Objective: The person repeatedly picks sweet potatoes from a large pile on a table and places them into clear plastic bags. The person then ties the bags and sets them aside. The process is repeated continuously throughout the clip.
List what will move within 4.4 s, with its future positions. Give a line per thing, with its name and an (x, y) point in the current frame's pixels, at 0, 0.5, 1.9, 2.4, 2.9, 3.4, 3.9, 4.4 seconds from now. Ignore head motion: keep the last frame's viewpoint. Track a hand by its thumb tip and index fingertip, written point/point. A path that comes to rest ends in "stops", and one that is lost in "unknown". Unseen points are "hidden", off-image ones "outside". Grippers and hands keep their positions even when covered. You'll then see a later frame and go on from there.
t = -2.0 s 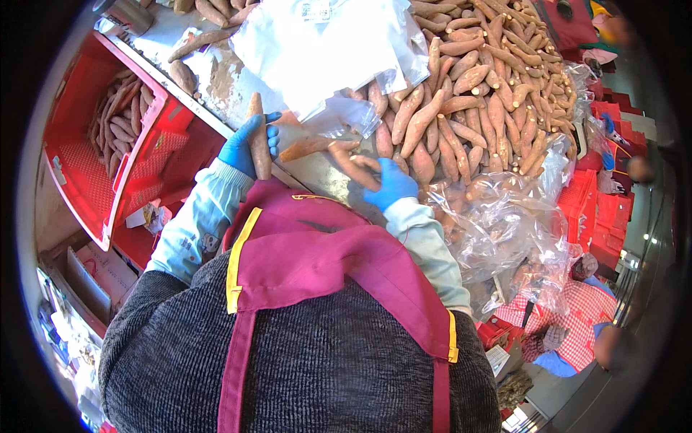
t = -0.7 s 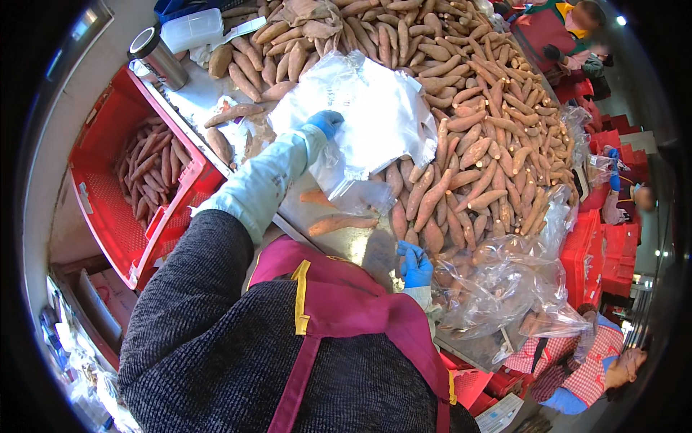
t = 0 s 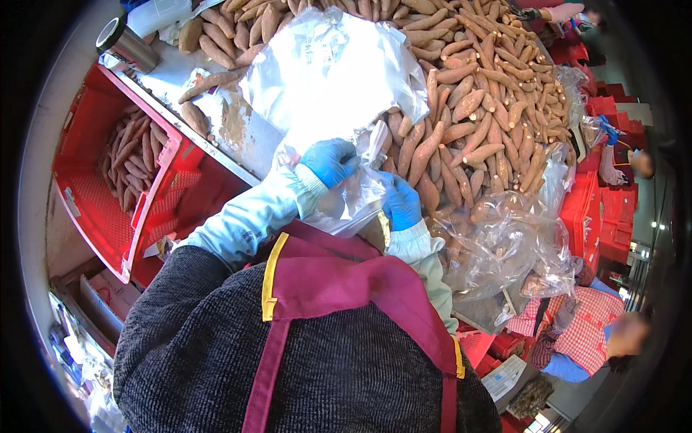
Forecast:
clear plastic bag: (344, 189) (372, 184) (377, 183) (382, 191) (371, 204) (366, 193) (373, 200) (370, 193)
small knife: hidden (422, 194) hidden hidden (415, 158) hidden hidden hidden
plump sweet potato: (428, 195) (428, 195) (432, 178) (383, 198) (368, 228) (368, 224) (368, 220) (364, 212)
long sweet potato: (426, 153) (426, 153) (426, 153) (426, 153) (425, 146) (379, 189) (372, 207) (371, 207)
left hand: (355, 161)/(353, 156) (388, 214)/(388, 201) (329, 159)/(338, 157) (352, 146)/(371, 150) (349, 165)/(361, 169) (348, 146)/(369, 149) (352, 152)/(367, 156) (347, 144)/(367, 145)
right hand: (384, 181)/(377, 178) (391, 201)/(391, 194) (424, 195)/(431, 185) (377, 214)/(386, 189) (403, 160)/(418, 161) (384, 208)/(386, 197) (423, 163)/(432, 160) (405, 189)/(404, 188)

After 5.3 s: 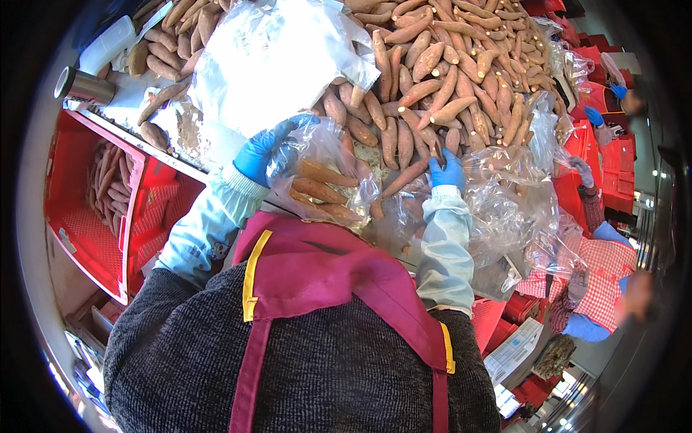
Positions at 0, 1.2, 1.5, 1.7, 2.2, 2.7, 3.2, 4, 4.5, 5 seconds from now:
clear plastic bag: (322, 173) (317, 175) (331, 189) (324, 183) (327, 183) (325, 175) (318, 176) (393, 179) (551, 138) (515, 150)
small knife: (438, 154) (467, 189) (479, 206) hidden hidden hidden hidden hidden (650, 186) hidden
plump sweet potato: (318, 192) (307, 190) (303, 191) (300, 193) (307, 198) hidden hidden hidden hidden hidden
long sweet potato: (327, 174) (322, 176) (312, 179) (305, 178) (320, 182) (318, 179) (305, 175) hidden hidden hidden
large sweet potato: hidden hidden hidden hidden (370, 174) (449, 184) hidden hidden hidden hidden
left hand: (283, 123)/(309, 121) (281, 125)/(305, 123) (225, 152)/(254, 138) (255, 142)/(284, 146) (265, 127)/(299, 126) (275, 114)/(309, 103) (267, 109)/(297, 102) (267, 156)/(288, 157) (283, 156)/(310, 154) (274, 87)/(267, 71)
right hand: (433, 160)/(444, 153) (377, 190)/(377, 184) (447, 207)/(438, 202) (413, 181)/(406, 179) (373, 190)/(378, 188) (413, 202)/(413, 164) (392, 233)/(388, 214) (475, 174)/(476, 179) (639, 164)/(627, 166) (515, 199)/(516, 193)

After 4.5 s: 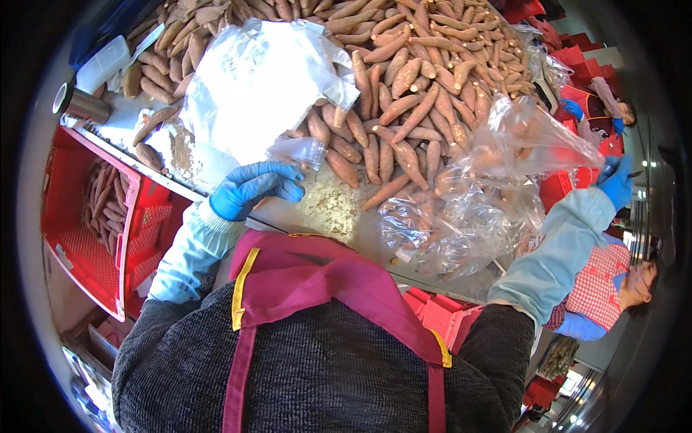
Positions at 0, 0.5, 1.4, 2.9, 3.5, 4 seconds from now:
clear plastic bag: (524, 141) (489, 154) stops
clear plastic bag: hidden (258, 93) (308, 157) (415, 163) (351, 203) (369, 209)
left hand: (270, 175)/(295, 172) (261, 109)/(254, 94) (303, 151)/(298, 152) (305, 196)/(307, 180) (334, 194)/(330, 195) (330, 200)/(333, 157)
right hand: (620, 155)/(608, 158) (499, 205)/(500, 199) (318, 184)/(326, 161) (470, 204)/(457, 190) (373, 199)/(380, 212) (414, 188)/(424, 203)

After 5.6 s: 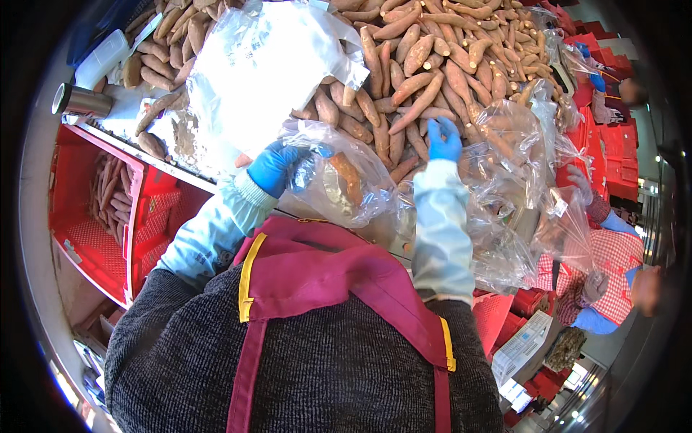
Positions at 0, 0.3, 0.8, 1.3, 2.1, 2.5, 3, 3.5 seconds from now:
clear plastic bag: (341, 175) (339, 174) (341, 174) (320, 169) (324, 185) (317, 177) (322, 174) (322, 184)
small knife: (441, 132) hidden hidden hidden hidden hidden (377, 172) hidden
pair of sweet potatoes: hidden hidden (432, 101) (361, 143) (330, 195) (325, 182) (319, 176) (317, 184)
short sweet potato: hidden hidden hidden (422, 161) (432, 159) (368, 183) hidden hidden
left hand: (302, 147)/(316, 145) (308, 146)/(324, 147) (309, 144)/(322, 139) (307, 118)/(319, 116) (291, 139)/(312, 118) (289, 120)/(298, 118) (277, 121)/(299, 109) (282, 132)/(312, 108)
right hand: (425, 131)/(432, 125) (406, 109)/(423, 103) (423, 130)/(432, 118) (352, 178)/(357, 162) (425, 165)/(432, 146) (372, 178)/(366, 149) (367, 183)/(368, 170) (391, 147)/(405, 146)

